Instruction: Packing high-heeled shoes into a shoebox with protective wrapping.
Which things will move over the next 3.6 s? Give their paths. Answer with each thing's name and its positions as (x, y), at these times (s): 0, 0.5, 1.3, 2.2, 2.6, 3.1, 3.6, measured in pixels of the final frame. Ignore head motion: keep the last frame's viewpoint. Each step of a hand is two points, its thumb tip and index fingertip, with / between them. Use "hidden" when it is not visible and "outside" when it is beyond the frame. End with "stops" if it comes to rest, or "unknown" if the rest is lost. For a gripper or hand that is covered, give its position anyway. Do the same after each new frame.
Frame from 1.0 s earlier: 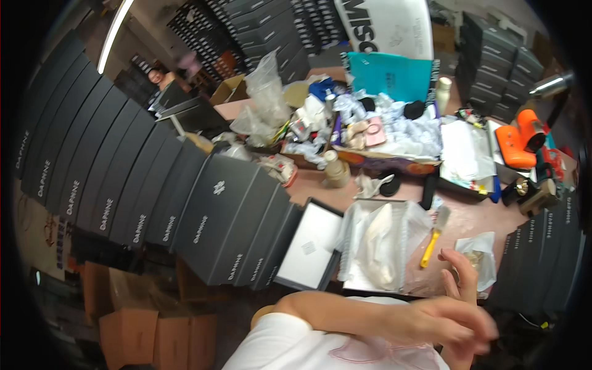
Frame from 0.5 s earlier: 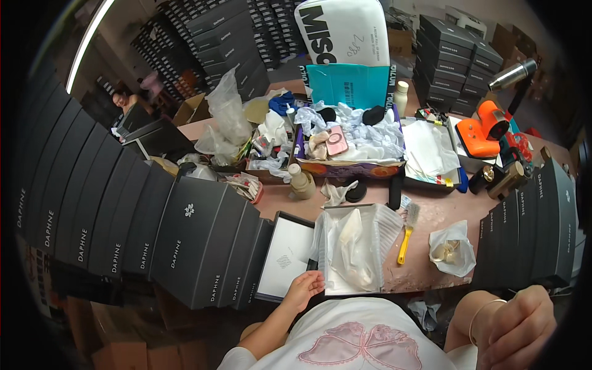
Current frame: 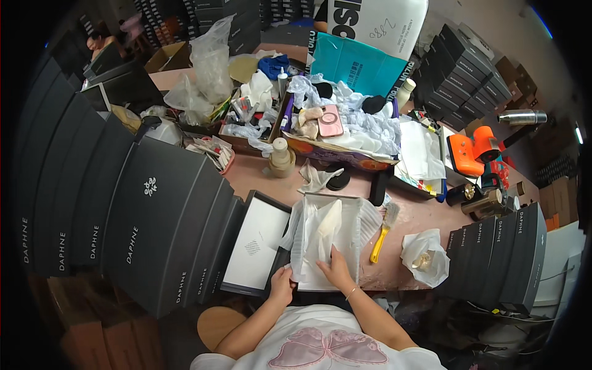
white high-heeled shoe in thin wrapping: (426, 257) (426, 257) (426, 247) (327, 223) (323, 226) (319, 216) hidden
white ribbed protective wrapping sheet: (352, 239) (332, 245) (357, 246) (355, 230) (347, 230) (347, 246) (326, 240)
left hand: (291, 266)/(294, 269) (319, 288)/(323, 282) (361, 225)/(359, 222) (337, 236)/(326, 228) (336, 258)/(317, 235) (341, 251)/(332, 234) (311, 296)/(315, 273)
right hand: (321, 260)/(329, 249) (313, 267)/(315, 256) (448, 247)/(445, 233) (325, 253)/(334, 238) (344, 248)/(345, 249) (393, 232)/(378, 228) (304, 228)/(299, 219)

